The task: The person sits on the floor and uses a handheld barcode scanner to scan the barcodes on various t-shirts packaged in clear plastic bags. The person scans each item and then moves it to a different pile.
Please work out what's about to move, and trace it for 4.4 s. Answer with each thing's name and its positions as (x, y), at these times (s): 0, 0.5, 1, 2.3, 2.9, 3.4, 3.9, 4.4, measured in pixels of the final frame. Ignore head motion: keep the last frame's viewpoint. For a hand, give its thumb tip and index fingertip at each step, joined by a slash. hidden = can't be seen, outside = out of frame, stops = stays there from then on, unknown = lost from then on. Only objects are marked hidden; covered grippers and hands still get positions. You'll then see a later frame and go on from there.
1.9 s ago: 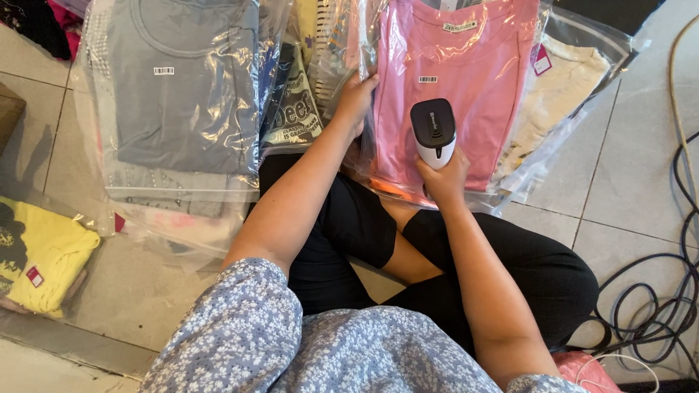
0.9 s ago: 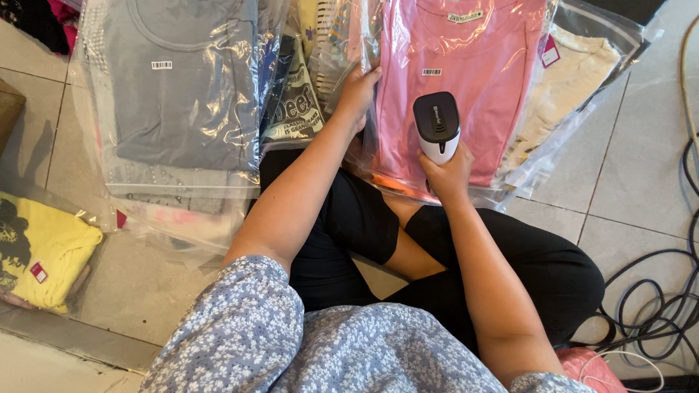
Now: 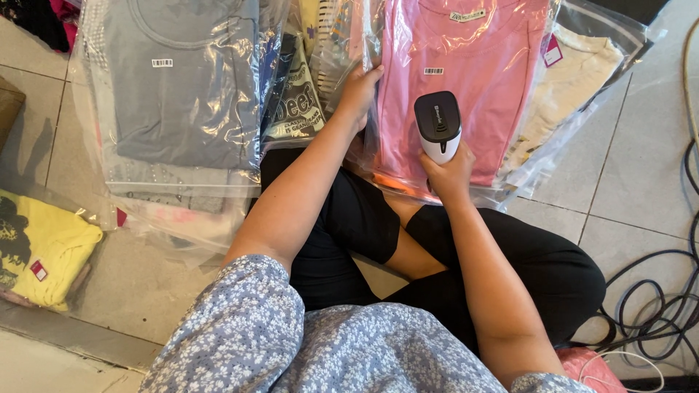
black and white barcode scanner: (438, 126) (438, 125) (437, 126) (463, 129) (496, 140) (481, 139) (463, 137) (457, 139)
pink t-shirt in clear bag: (458, 86) (457, 86) (458, 87) (454, 91) (277, 44) (193, 90) (178, 102) (169, 96)
left hand: (382, 68)/(387, 66) (381, 67)/(386, 67) (380, 67)/(387, 66) (395, 109)/(405, 78) (149, 46)/outside (144, 90)/(80, 59) (216, 173)/(172, 123) (407, 123)/(409, 81)
right hand: (422, 151)/(437, 146) (422, 151)/(438, 144) (423, 152)/(437, 145) (441, 151)/(455, 145) (466, 156)/(475, 154) (453, 160)/(464, 155) (443, 166)/(471, 143) (439, 166)/(479, 134)

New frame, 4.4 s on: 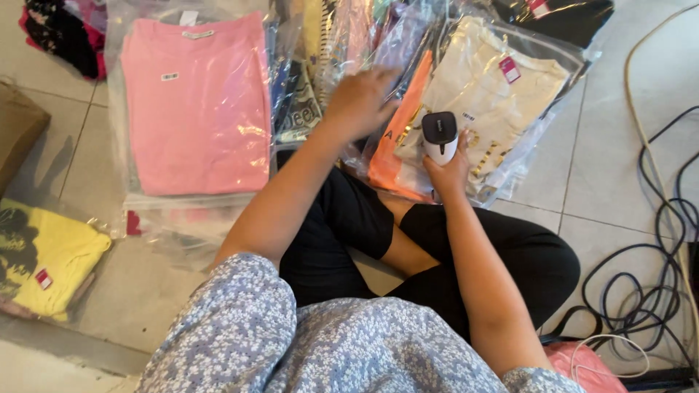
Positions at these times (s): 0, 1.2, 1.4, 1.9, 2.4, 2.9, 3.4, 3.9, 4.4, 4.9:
black and white barcode scanner: (440, 136) (419, 125) (426, 124) (422, 125) (410, 129) stops
cream PARIS t-shirt in clear bag: (488, 103) (436, 82) (427, 72) (415, 73) stops
left hand: (398, 110)/(398, 76) (390, 80)/(385, 84) (377, 72)/(375, 78) (373, 67)/(369, 65) stops
right hand: (426, 160)/(458, 132) (414, 153)/(424, 140) (418, 151)/(427, 143) (412, 148)/(423, 143) (405, 153)/(414, 142) stops

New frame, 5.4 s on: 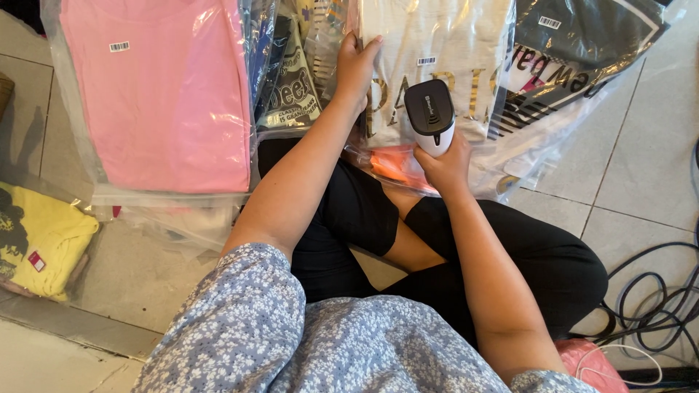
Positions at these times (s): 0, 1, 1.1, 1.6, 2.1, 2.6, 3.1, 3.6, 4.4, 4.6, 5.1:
black and white barcode scanner: (430, 116) (435, 130) (430, 134) (366, 160) (465, 130) (472, 126) (473, 125) (469, 115) (459, 112) (441, 118) (441, 115)
cream PARIS t-shirt in clear bag: (435, 51) (430, 57) (429, 58) (399, 46) (414, 29) (194, 60) (172, 80) (159, 78) stops
white t-shirt in New Balance bag: (546, 80) (546, 80) (546, 80) (546, 80) (546, 80) (546, 80) (546, 80) (546, 80) (512, 80) (496, 80) (488, 76)
left hand: (380, 39)/(376, 31) (387, 51)/(369, 43) (378, 53)/(364, 47) (352, 41)/(358, 41) (377, 43)/(380, 35) outside (105, 23)/(12, 0) (408, 85)/(412, 66) (433, 82)/(437, 69) (424, 70)/(423, 60) (414, 64)/(405, 66)
right hand: (419, 147)/(430, 138) (414, 157)/(435, 146) (409, 162)/(429, 154) (360, 194)/(380, 170) (430, 151)/(449, 150) (442, 146)/(462, 142) (444, 145)/(462, 137) (439, 135)/(456, 130) (435, 143)/(447, 127) (425, 151)/(430, 134) (425, 149)/(438, 143)

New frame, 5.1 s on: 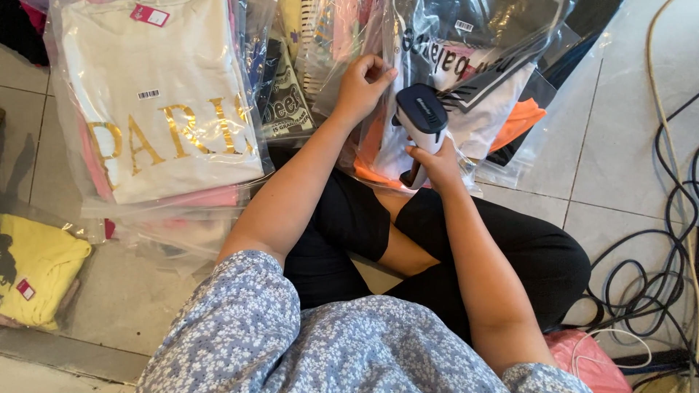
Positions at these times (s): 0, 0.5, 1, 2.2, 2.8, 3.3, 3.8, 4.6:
black and white barcode scanner: (422, 117) (467, 99) (476, 95) (473, 97) stops
left hand: (394, 71)/(386, 74) (394, 57)/(387, 49) (386, 57)/(384, 53) stops
right hand: (409, 148)/(420, 143) (440, 124)/(441, 119) (444, 119)/(446, 117) (444, 120)/(445, 117) (442, 124)/(442, 119) stops

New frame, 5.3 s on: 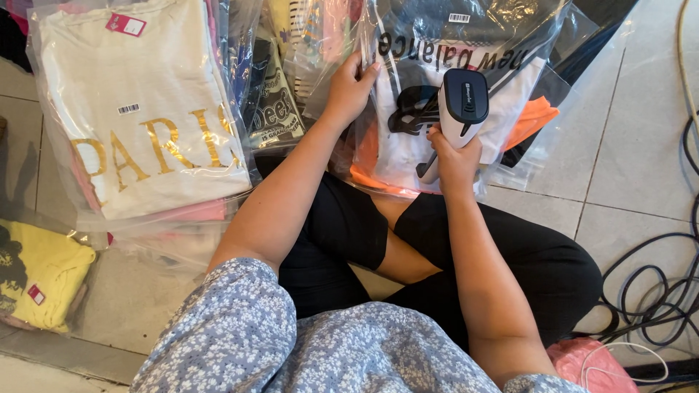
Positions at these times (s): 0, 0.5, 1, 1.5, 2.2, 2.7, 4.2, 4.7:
black and white barcode scanner: (463, 106) (462, 106) (458, 106) (455, 107) (452, 109) (461, 112) (488, 129) (489, 137)
white t-shirt in New Balance bag: (452, 75) (452, 75) (453, 75) (451, 76) (451, 78) (452, 90) (99, 151) (99, 151)
left hand: (376, 65)/(375, 57) (376, 65)/(377, 58) (377, 64)/(376, 56) (375, 66)/(376, 59) (375, 65)/(375, 60) (391, 83)/(388, 68) (299, 167)/(287, 137) (379, 135)/(376, 99)
right hand: (433, 132)/(434, 129) (433, 132)/(433, 129) (428, 133)/(429, 130) (426, 133)/(429, 129) (426, 133)/(431, 129) (433, 135)/(434, 137) (453, 146)/(478, 140) (460, 147)/(472, 148)

